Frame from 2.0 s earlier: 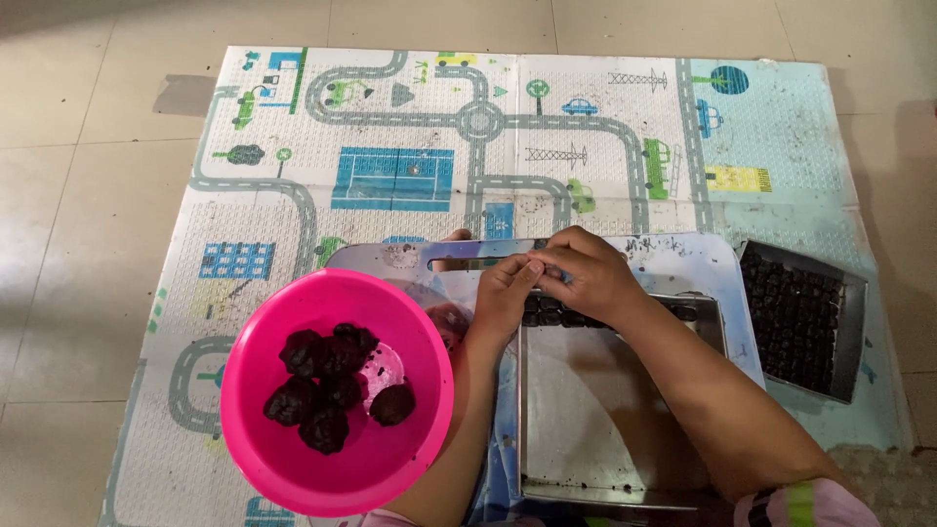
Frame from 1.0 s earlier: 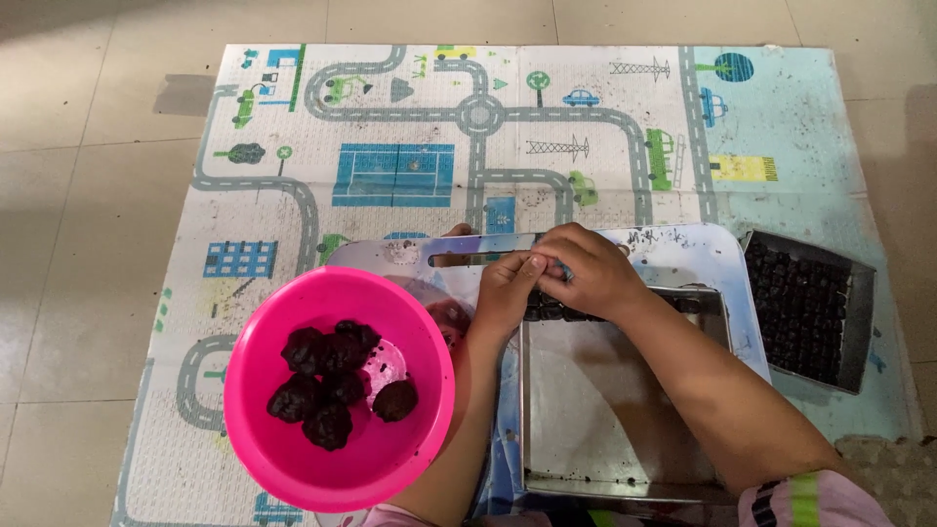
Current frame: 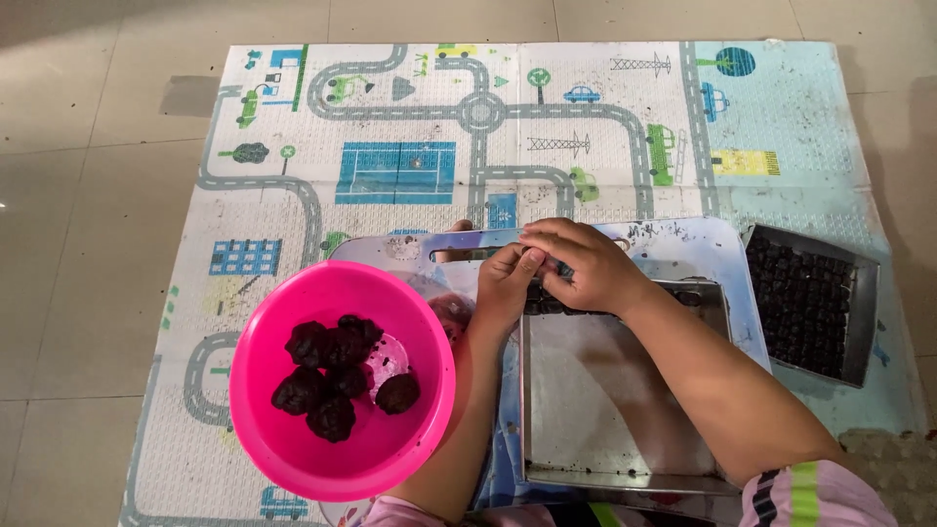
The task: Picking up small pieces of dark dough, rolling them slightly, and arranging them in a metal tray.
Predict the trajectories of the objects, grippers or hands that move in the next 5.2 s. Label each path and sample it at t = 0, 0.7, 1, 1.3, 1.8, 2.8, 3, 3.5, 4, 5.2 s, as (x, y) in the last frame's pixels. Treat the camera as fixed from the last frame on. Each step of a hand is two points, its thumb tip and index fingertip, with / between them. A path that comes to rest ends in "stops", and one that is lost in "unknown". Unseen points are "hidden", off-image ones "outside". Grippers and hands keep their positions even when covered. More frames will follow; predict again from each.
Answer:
left hand: (536, 247)/(544, 262) (527, 248)/(548, 259) (529, 241)/(553, 257) (529, 247)/(548, 266) (550, 253)/(552, 273) (539, 255)/(555, 264) (531, 247)/(544, 252) (536, 249)/(548, 248) (532, 247)/(538, 232) (535, 251)/(535, 236)
right hand: (539, 264)/(523, 238) (536, 260)/(533, 243) (537, 273)/(529, 239) (540, 271)/(532, 248) (541, 270)/(535, 253) (544, 264)/(538, 245) (548, 267)/(532, 242) (544, 273)/(534, 243) (546, 261)/(540, 224) (549, 252)/(548, 240)

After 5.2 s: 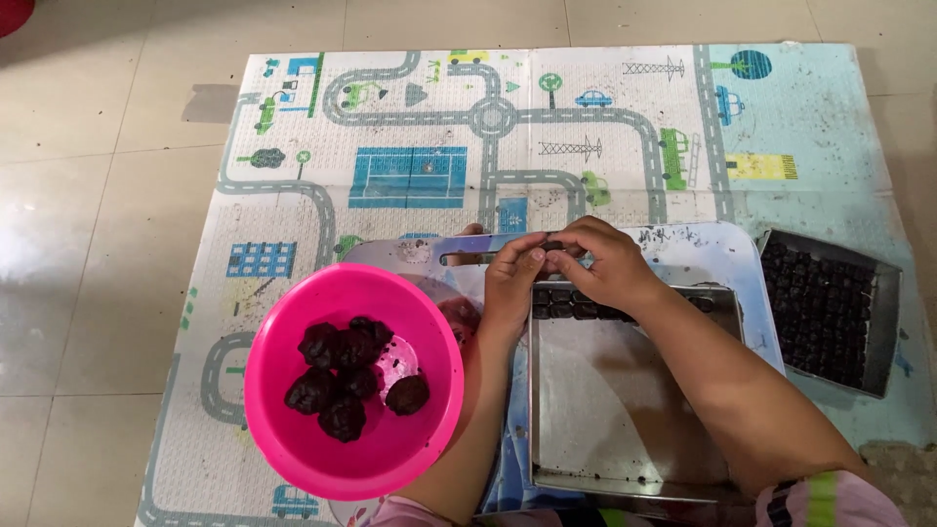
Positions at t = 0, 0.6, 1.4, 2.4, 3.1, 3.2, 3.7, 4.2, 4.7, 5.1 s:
left hand: (539, 251)/(539, 235) (540, 253)/(543, 244) (547, 255)/(543, 247) (540, 253)/(535, 231) (540, 247)/(541, 245) (539, 248)/(544, 243) (542, 247)/(550, 248) (538, 247)/(548, 251) (544, 250)/(553, 257) (546, 250)/(553, 260)

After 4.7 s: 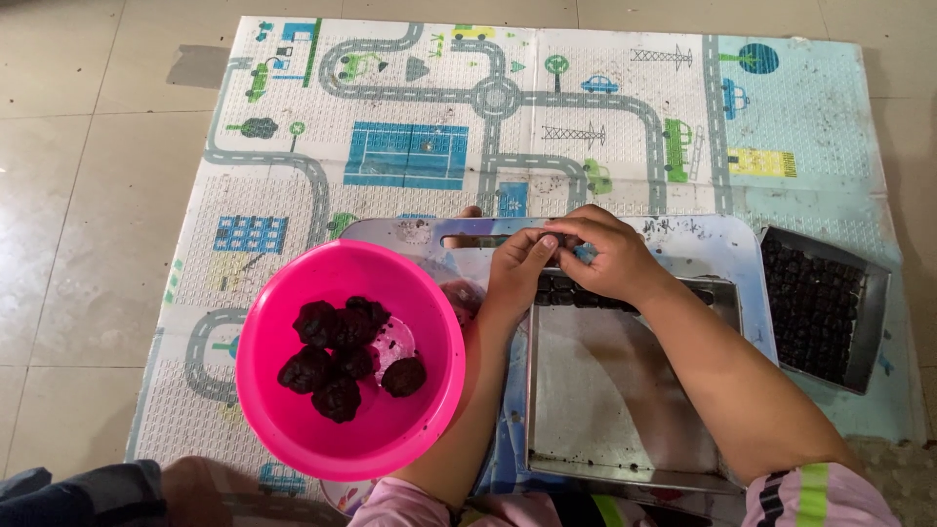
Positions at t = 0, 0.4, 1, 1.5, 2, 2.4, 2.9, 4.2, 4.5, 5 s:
left hand: (547, 236)/(556, 245) (550, 237)/(556, 247) (553, 238)/(560, 241) (556, 237)/(564, 244) (553, 236)/(562, 239) (545, 232)/(555, 245) (554, 229)/(561, 261) (555, 239)/(546, 214) (550, 240)/(557, 249) (538, 229)/(548, 219)

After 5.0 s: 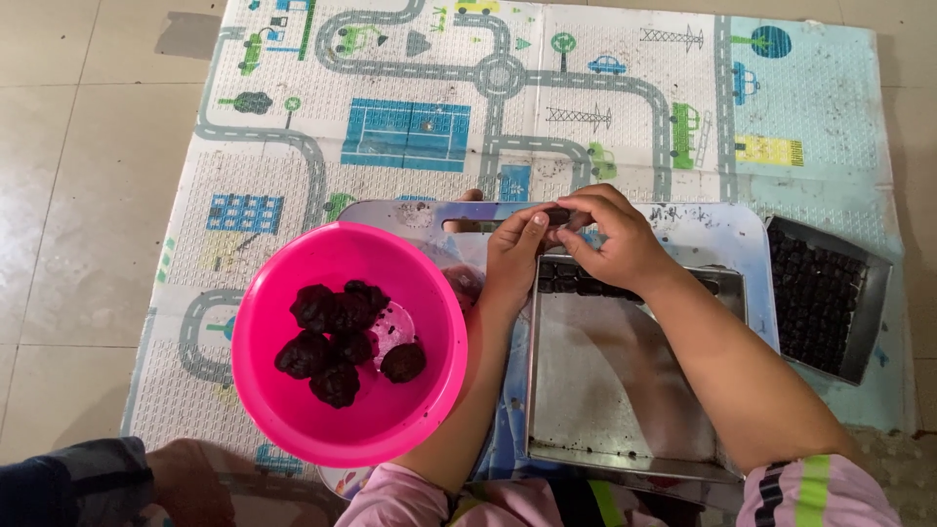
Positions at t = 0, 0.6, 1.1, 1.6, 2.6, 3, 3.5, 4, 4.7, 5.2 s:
left hand: (540, 215)/(550, 205) (537, 218)/(542, 205) (537, 217)/(545, 205) (552, 221)/(555, 206) (550, 219)/(555, 216) (551, 221)/(558, 218) (558, 224)/(565, 233) (560, 225)/(567, 232) (552, 222)/(564, 233) (549, 222)/(563, 231)

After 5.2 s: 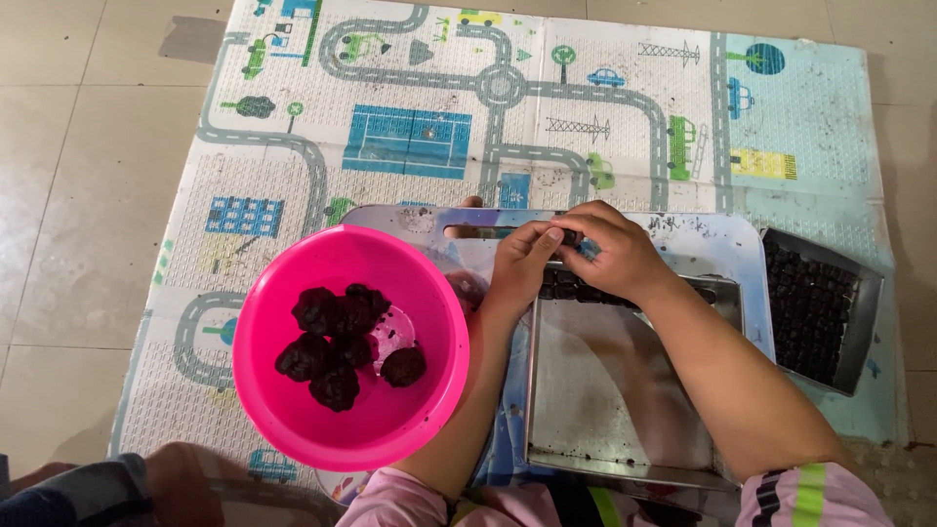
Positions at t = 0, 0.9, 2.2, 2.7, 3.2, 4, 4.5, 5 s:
left hand: (549, 228)/(563, 237) (552, 229)/(564, 243) (556, 225)/(561, 235) (554, 225)/(557, 220) (557, 230)/(554, 216) (554, 227)/(558, 228) (556, 229)/(561, 234) (559, 232)/(564, 237)

